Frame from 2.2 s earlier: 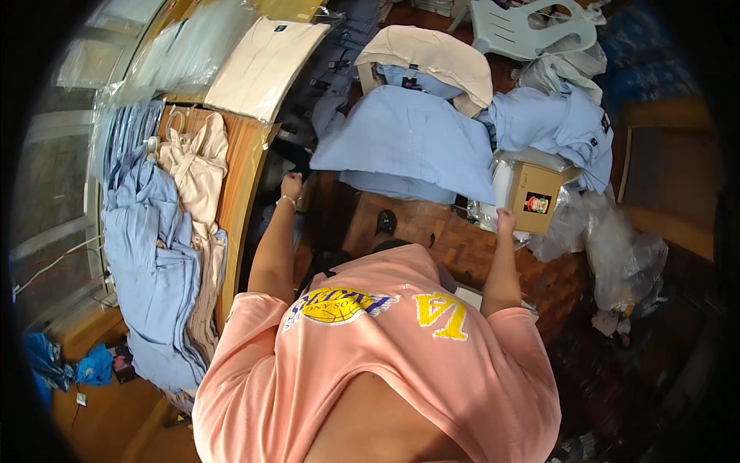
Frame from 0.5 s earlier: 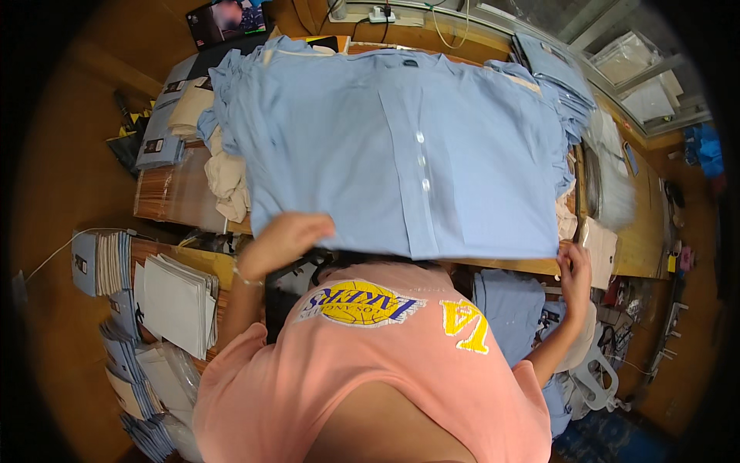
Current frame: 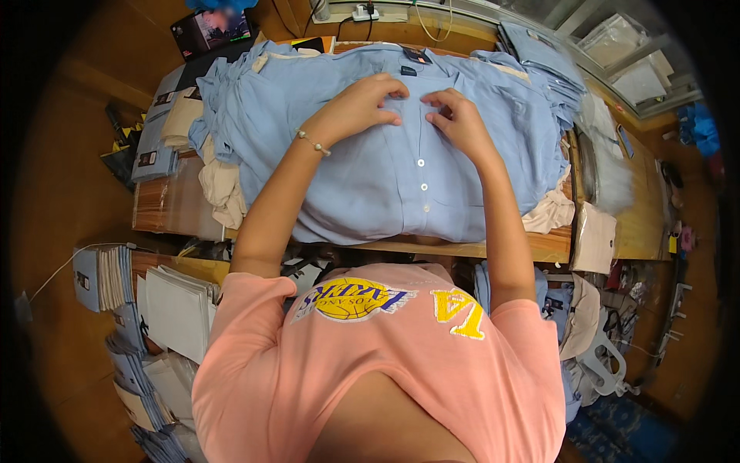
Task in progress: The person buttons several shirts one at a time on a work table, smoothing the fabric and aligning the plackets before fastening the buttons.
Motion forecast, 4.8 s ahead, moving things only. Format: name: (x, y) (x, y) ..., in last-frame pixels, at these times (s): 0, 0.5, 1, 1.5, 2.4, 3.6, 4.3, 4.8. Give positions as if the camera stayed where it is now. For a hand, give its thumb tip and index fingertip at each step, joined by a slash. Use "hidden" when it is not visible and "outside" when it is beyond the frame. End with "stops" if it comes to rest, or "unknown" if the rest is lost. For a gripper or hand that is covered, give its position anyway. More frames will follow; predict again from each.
light blue button-up shirt: (399, 156) (402, 161) (428, 158) (427, 152) (413, 155) (426, 149) (397, 156) (382, 161)
small metal thread snips: hidden hidden hidden hidden hidden (554, 210) (448, 161) (401, 154)
crumpled cream garment: (550, 211) (550, 211) (540, 207) (557, 176) (540, 214) stops
left hand: (397, 120)/(401, 99) (372, 105)/(370, 107) (329, 95)/(339, 103) (256, 92)/(268, 97) (342, 159)/(346, 147) (321, 91)/(326, 92) (377, 143)/(377, 139) (376, 145)/(377, 141)
right hand: (433, 116)/(428, 101) (443, 143)/(442, 133) (560, 204)/(562, 206) (529, 174)/(529, 166) (571, 192)/(582, 187) (551, 206)/(555, 214) (450, 169)/(459, 156) (395, 161)/(405, 144)

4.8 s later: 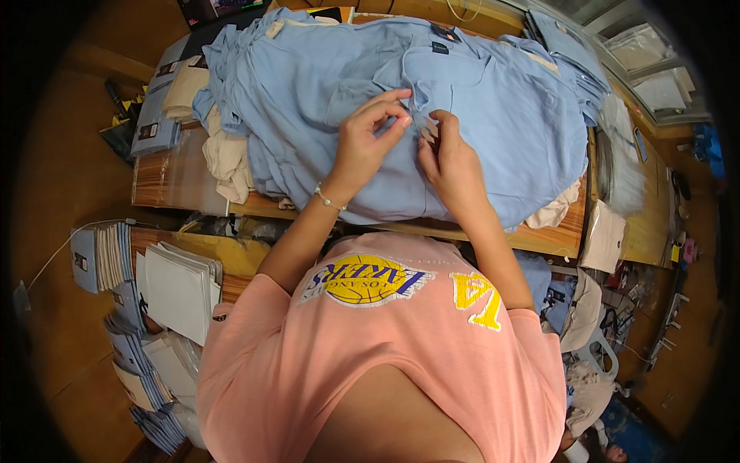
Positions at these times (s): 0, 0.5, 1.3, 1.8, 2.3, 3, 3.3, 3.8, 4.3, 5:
light blue button-up shirt: (407, 139) (402, 142) (407, 136) (419, 146) (419, 145) (408, 154) (405, 156) (410, 152) (423, 148) (409, 153)
small metal thread snips: (430, 133) (417, 124) (456, 115) (459, 146) (459, 150) (427, 131) (425, 129) (439, 130) (478, 127) (434, 142)
left hand: (404, 121)/(405, 117) (405, 124)/(406, 120) (321, 218)/(326, 209) (428, 117)/(429, 106) (421, 107)/(416, 108) (409, 111)/(410, 114) (410, 111)/(412, 114) (392, 121)/(394, 122) (409, 122)/(401, 102) (404, 106)/(402, 109)
right hand: (423, 140)/(436, 124) (414, 133)/(429, 119) (425, 115)/(425, 122) (441, 142)/(443, 144) (440, 144)/(440, 145) (429, 144)/(439, 124) (427, 138)/(437, 122) (442, 139)/(454, 116) (457, 127)/(456, 108) (421, 147)/(426, 135)

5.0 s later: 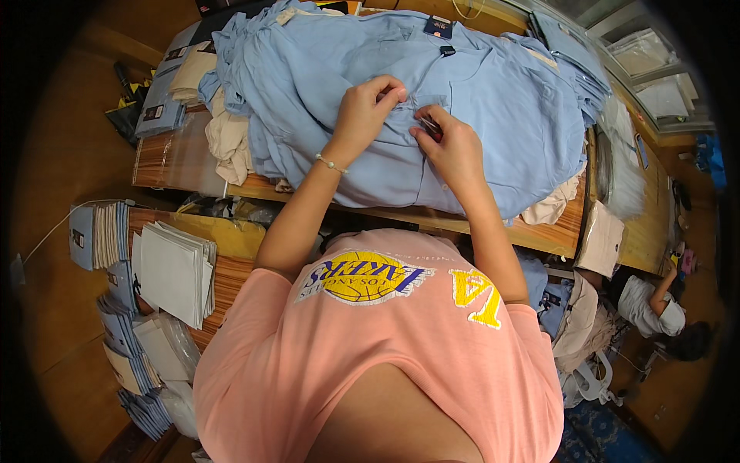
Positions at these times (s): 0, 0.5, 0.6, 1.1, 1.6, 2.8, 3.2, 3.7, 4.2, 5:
light blue button-up shirt: (405, 137) (421, 120) (426, 128) (434, 130) (443, 127) (431, 137) (418, 129) (434, 111) (411, 125) (434, 132)
small metal thread snips: (430, 126) (481, 118) (468, 111) (517, 123) (568, 202) hidden hidden hidden hidden hidden
left hand: (402, 91)/(400, 95) (402, 181)/(408, 167) (436, 123)/(435, 101) (419, 97)/(420, 93) (425, 80)/(434, 73) (462, 89)/(477, 89) (455, 63)/(454, 62) (434, 46)/(441, 42) (410, 67)/(412, 57) (420, 103)/(420, 92)
right hand: (417, 131)/(422, 119) (457, 113)/(459, 98) (448, 107)/(449, 101) (494, 113)/(506, 104) (565, 203)/(576, 200) (471, 93)/(478, 80) (454, 160)/(466, 157) (522, 63)/(532, 57) (439, 87)/(446, 79) (487, 125)/(496, 122)

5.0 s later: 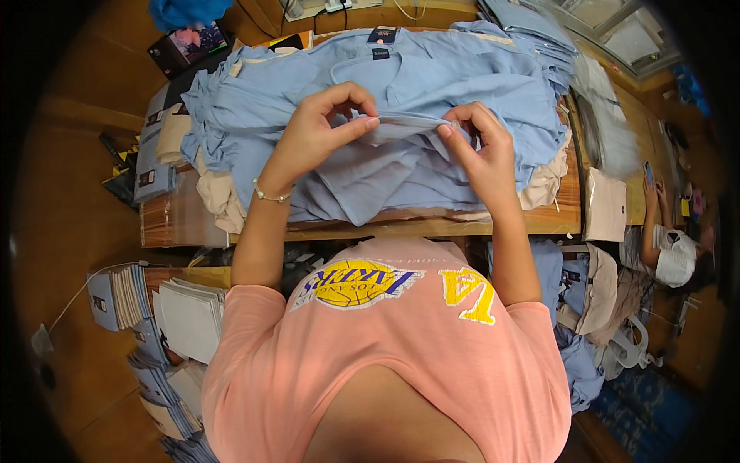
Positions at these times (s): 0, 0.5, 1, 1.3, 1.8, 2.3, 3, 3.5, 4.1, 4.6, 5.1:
light blue button-up shirt: (393, 150) (389, 156) (385, 160) (388, 162) (387, 163) (396, 144) (386, 100) (386, 104) (382, 24) (380, 108) (379, 104)
left hand: (371, 128)/(367, 118) (363, 140)/(360, 119) (365, 148)/(351, 114) (365, 148)/(349, 115) (361, 147)/(346, 120) (330, 115)/(310, 83) (242, 90)/(227, 92) (220, 136)/(243, 124) outside (240, 191)/(247, 185) (242, 186)/(238, 193)
right hand: (441, 130)/(451, 124) (439, 153)/(448, 148) (439, 165)/(447, 160) (437, 166)/(443, 161) (436, 168)/(442, 163) (502, 115)/(516, 103) (568, 70)/(573, 71) (532, 108)/(520, 115) (608, 7)/outside (563, 157)/(568, 147) (573, 157)/(577, 146)

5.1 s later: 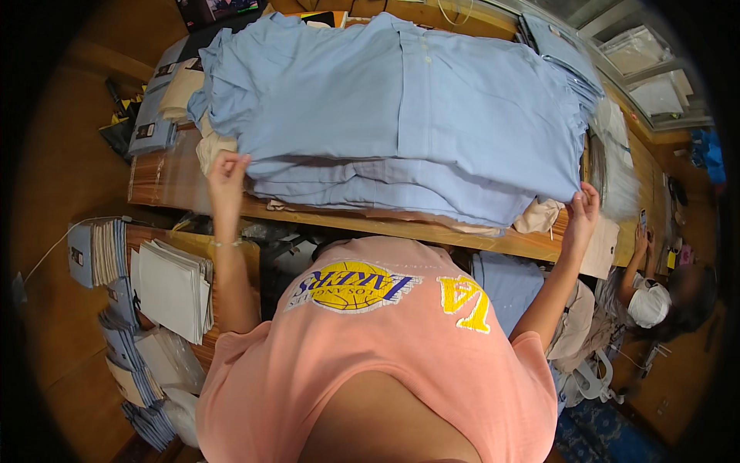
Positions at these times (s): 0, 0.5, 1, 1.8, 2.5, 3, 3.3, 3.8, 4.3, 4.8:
light blue button-up shirt: (405, 102) (406, 134) (403, 129) (406, 128) (412, 122) (402, 126) (507, 229) (522, 373) (549, 342) (502, 293)
left hand: (246, 158)/(241, 164) (262, 210)/(259, 188) (399, 61)/(391, 56) (410, 69)/(391, 65) (305, 90)/(294, 63) (267, 191)/(265, 185) (187, 92)/(227, 74) (568, 261)/(568, 253) (592, 278)/(588, 278) (506, 268)/(499, 251)
right hand: (579, 195)/(585, 185) (556, 225)/(557, 218) (440, 64)/(443, 62) (428, 72)/(435, 69) (539, 122)/(538, 123) (512, 219)/(510, 219) (604, 353)/(605, 341) (541, 455)/(543, 453) (542, 428)/(543, 425) (484, 381)/(486, 380)

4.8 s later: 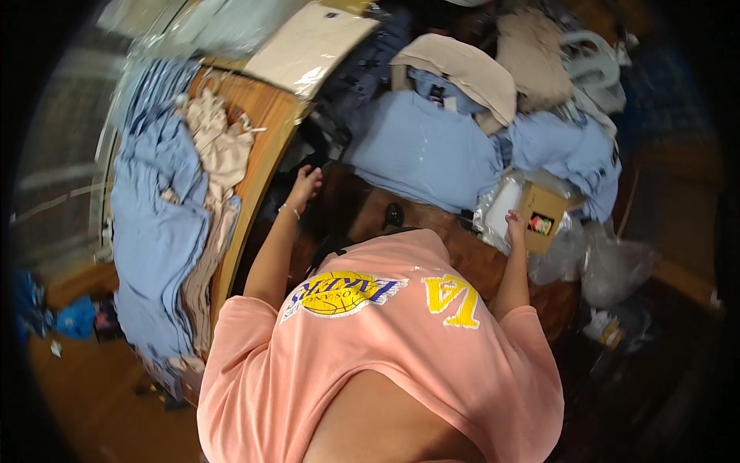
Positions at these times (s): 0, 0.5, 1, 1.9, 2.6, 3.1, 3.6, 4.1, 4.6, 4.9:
light blue button-up shirt: (156, 243) (156, 243) (159, 275) (177, 279) (174, 286) (174, 276) (174, 263) (170, 278) (166, 284) (168, 290)
left hand: (319, 170)/(311, 167) (222, 294)/(222, 274) (177, 331)/(174, 330) (145, 298)/(142, 295) (133, 304)/(128, 302) (115, 304)/(112, 301) (130, 292)/(127, 290) (132, 298)/(128, 297) (134, 305)/(129, 305) (137, 310)/(131, 309)
right hand: (504, 213)/(505, 209) (299, 136)/(297, 130) (174, 267)/(172, 263) (133, 284)/(129, 285) (130, 296)/(127, 292) (170, 264)/(173, 259) (124, 252)/(121, 247) (137, 282)/(134, 276) (131, 288)/(127, 284) (135, 289)/(131, 287)

